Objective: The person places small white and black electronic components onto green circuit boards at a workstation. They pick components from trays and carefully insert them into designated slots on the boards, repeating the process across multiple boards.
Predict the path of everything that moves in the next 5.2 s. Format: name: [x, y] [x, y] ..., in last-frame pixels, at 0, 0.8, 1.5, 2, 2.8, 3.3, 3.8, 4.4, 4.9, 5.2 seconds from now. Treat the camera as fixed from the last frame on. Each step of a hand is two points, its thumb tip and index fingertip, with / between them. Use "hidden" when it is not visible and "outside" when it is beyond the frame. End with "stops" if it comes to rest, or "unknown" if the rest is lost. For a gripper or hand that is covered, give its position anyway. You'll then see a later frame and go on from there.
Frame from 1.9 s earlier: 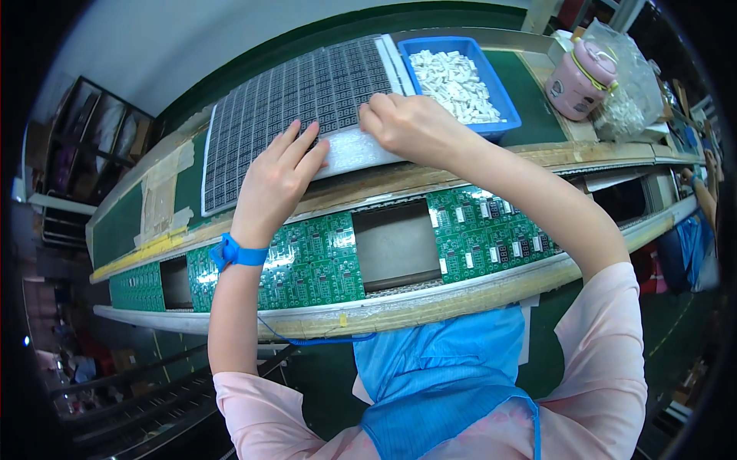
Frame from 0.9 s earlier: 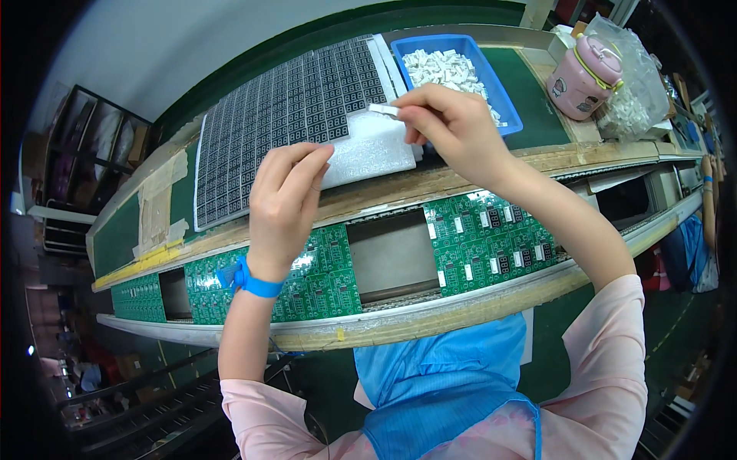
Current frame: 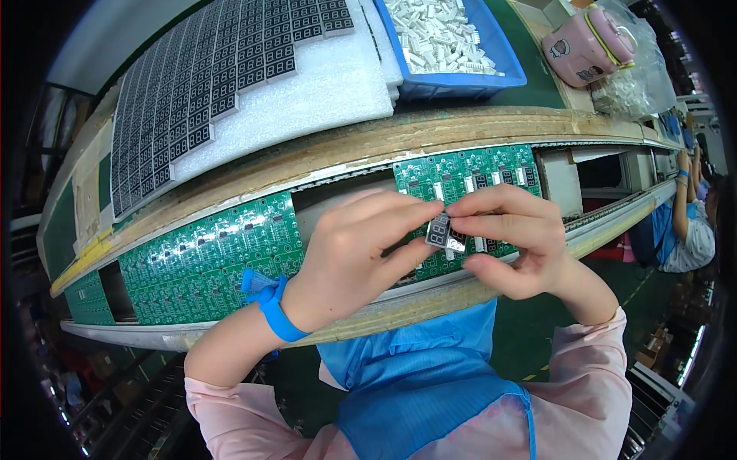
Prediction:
black seven-segment display module: [456, 242] [465, 188] [460, 189] [463, 190] [459, 190] [459, 191] [453, 190] [462, 193] stops
left hand: [425, 247]/[435, 204] [415, 270]/[428, 238] [415, 265]/[424, 235] [415, 265]/[423, 238] [415, 268]/[422, 238] [414, 266]/[421, 239] [415, 270]/[425, 239] [437, 270]/[449, 230] [426, 277]/[437, 227] [398, 208]/[412, 170]
right hand: [464, 248]/[454, 224] [476, 203]/[469, 181] [474, 204]/[466, 190] [477, 205]/[471, 194] [472, 204]/[472, 192] [474, 205]/[471, 191] [467, 207]/[466, 188] [479, 137]/[483, 134] [446, 139]/[450, 140] [452, 135]/[451, 134]

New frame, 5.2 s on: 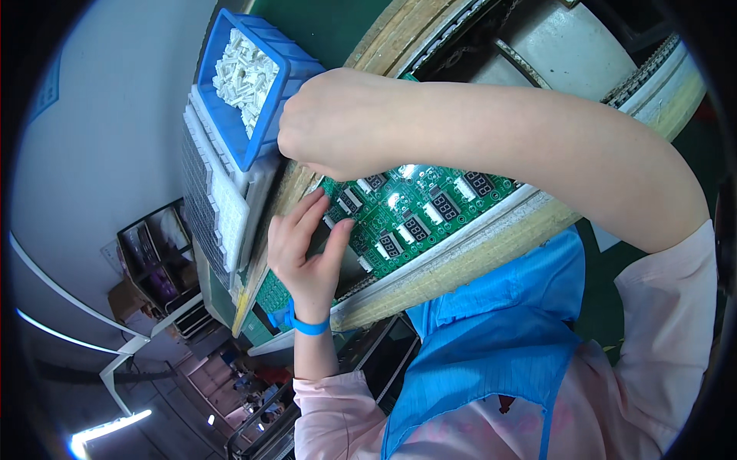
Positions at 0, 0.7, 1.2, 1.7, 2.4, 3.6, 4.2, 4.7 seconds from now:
left hand: [346, 221]/[324, 196] [355, 216]/[348, 205] [354, 217]/[348, 212] [355, 221]/[347, 213] [386, 266]/[382, 250] [390, 265]/[385, 257] [368, 255]/[368, 237] [382, 244]/[383, 229]
right hand: [321, 152]/[327, 145] [348, 180]/[348, 171] [353, 184]/[346, 174] [352, 183]/[347, 174] [350, 164]/[345, 165] [350, 167]/[345, 164] [389, 245]/[380, 231] [427, 231]/[413, 226]

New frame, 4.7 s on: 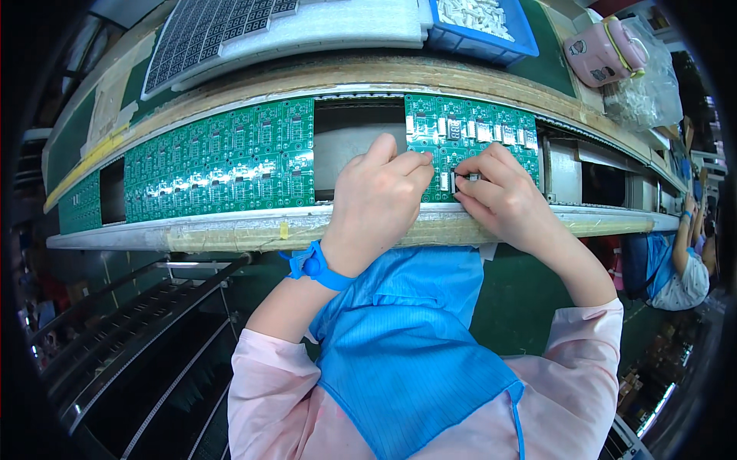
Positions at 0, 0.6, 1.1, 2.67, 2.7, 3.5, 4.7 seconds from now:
black seven-segment display module: hidden hidden [416, 180] [435, 127] [436, 127] [423, 125] [423, 125]
left hand: [409, 182]/[426, 170] [403, 178]/[436, 126] [429, 195]/[413, 87] [421, 182]/[425, 163] [420, 182]/[424, 163] [420, 179]/[425, 161] [416, 173]/[422, 158]
right hand: [464, 197]/[464, 186] [465, 202]/[466, 184] [430, 184]/[425, 166] [441, 140]/[439, 112] [441, 140]/[438, 112] [453, 117]/[446, 100] outside

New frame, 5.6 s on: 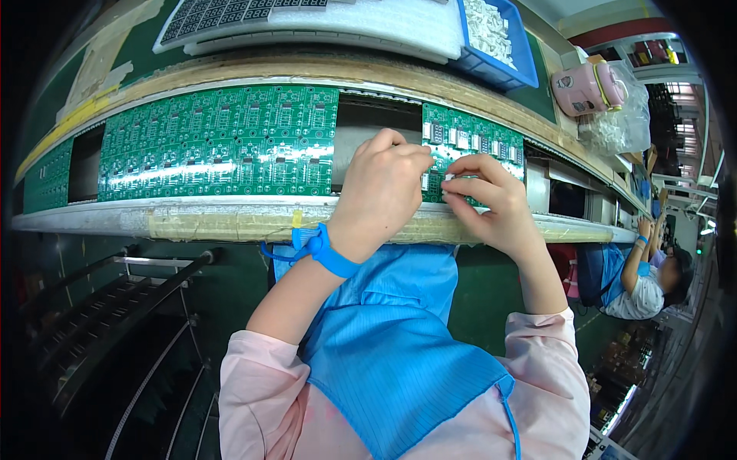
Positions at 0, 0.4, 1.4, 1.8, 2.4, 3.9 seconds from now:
black seven-segment display module: [448, 179] [435, 157] [435, 183] [433, 183] hidden [416, 177]
left hand: [411, 170]/[427, 161] [412, 170]/[427, 161] [414, 169]/[425, 162] [412, 169]/[424, 162] [428, 191]/[435, 177] [394, 189]/[408, 180]
right hand: [452, 196]/[448, 182] [443, 194]/[438, 157] [442, 196]/[441, 186] [441, 195]/[440, 185] [458, 191]/[455, 175] [431, 179]/[436, 179]

